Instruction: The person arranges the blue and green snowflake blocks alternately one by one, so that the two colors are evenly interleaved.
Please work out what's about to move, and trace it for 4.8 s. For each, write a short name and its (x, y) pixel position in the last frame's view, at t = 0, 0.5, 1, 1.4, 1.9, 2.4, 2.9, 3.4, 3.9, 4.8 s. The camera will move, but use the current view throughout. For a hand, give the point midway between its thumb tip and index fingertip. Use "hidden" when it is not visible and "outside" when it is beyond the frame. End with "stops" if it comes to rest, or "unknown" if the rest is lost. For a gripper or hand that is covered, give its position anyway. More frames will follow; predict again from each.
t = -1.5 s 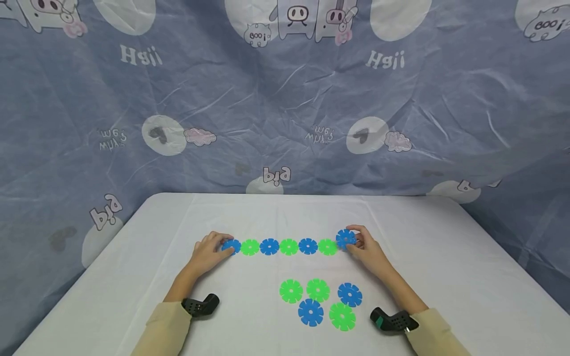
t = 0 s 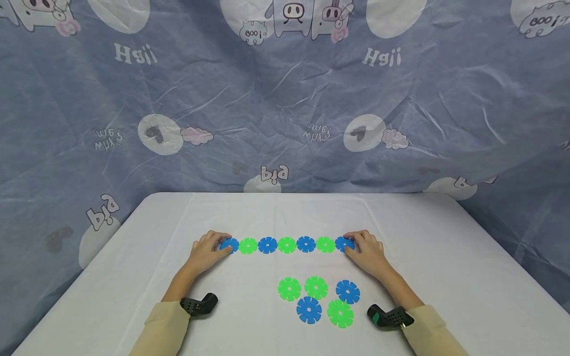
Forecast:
green snowflake block: (289, 289) (289, 289) (289, 289) (289, 289) (289, 289) (289, 289) (290, 290) (292, 290) (298, 279) (369, 232)
right hand: (352, 243) (351, 243) (351, 242) (330, 248) (295, 292) (293, 299) (295, 291) (298, 291) (303, 277) (376, 226)

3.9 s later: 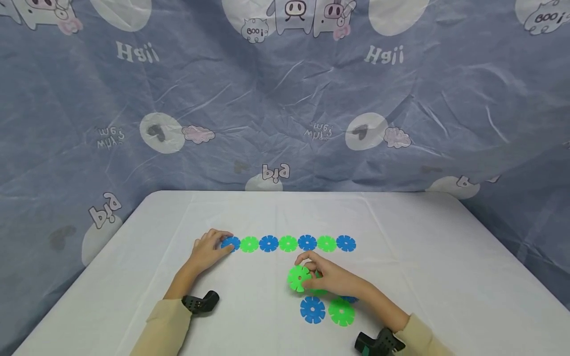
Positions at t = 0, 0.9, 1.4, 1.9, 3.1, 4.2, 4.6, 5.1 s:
green snowflake block: (299, 278) (371, 231) (373, 236) (369, 241) (365, 243) stops
right hand: (305, 275) (378, 225) (381, 231) (378, 237) (373, 235) (322, 278) (325, 281) (327, 285)

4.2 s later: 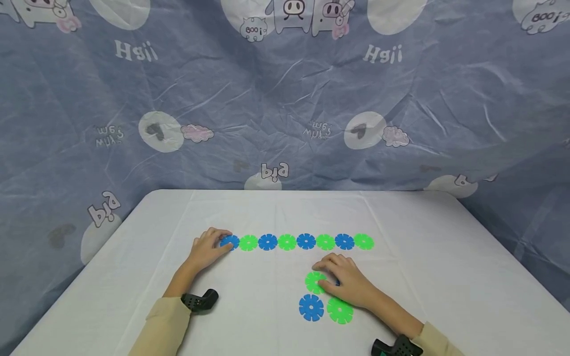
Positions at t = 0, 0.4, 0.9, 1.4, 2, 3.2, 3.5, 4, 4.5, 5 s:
green snowflake block: (316, 283) (317, 283) (315, 285) (324, 281) (363, 255) (385, 242) stops
right hand: (321, 276) (323, 279) (325, 283) (335, 279) (370, 248) (395, 239) (394, 240) (392, 240) (393, 236) (364, 260)

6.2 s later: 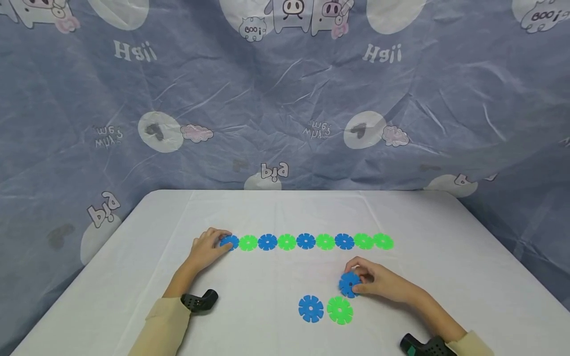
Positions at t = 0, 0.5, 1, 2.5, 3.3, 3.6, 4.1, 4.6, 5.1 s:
green snowflake block: (383, 241) (383, 241) (383, 241) (395, 263) stops
blue snowflake block: (350, 285) (366, 272) (368, 272) (368, 272) (368, 272) (380, 245) (392, 237) (388, 240) (383, 241)
right hand: (355, 282) (371, 270) (382, 252) (400, 261) (376, 268) (389, 240) (405, 236) (399, 240) (394, 243)

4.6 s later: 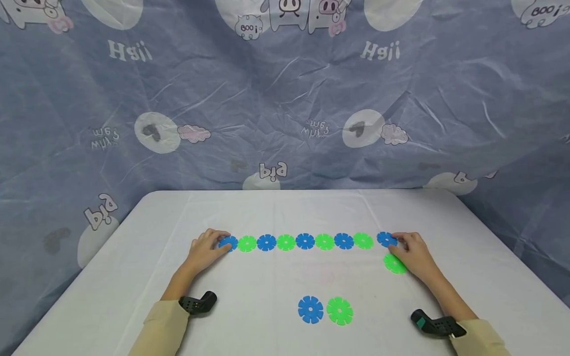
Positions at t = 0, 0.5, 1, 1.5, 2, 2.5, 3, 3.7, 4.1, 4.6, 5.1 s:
green snowflake block: (395, 263) (395, 263) (395, 263) (395, 264) (403, 248) (408, 238) (404, 240) stops
right hand: (399, 239) (393, 242) (400, 246) (401, 262) (411, 242) (422, 237) (416, 240) (417, 227) (358, 248) (317, 300) (312, 310)

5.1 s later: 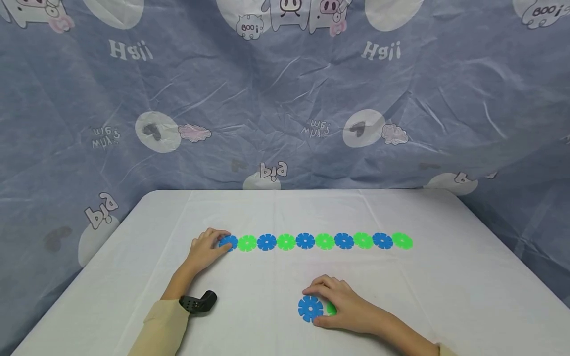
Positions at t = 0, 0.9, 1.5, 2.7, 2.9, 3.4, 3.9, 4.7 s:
blue snowflake block: (311, 309) (315, 306) (346, 265) (438, 237) (428, 239) (426, 242) (422, 240) (421, 239)
right hand: (312, 309) (318, 304) (352, 261) (451, 237) (444, 241) (441, 246) (436, 245) (432, 240)

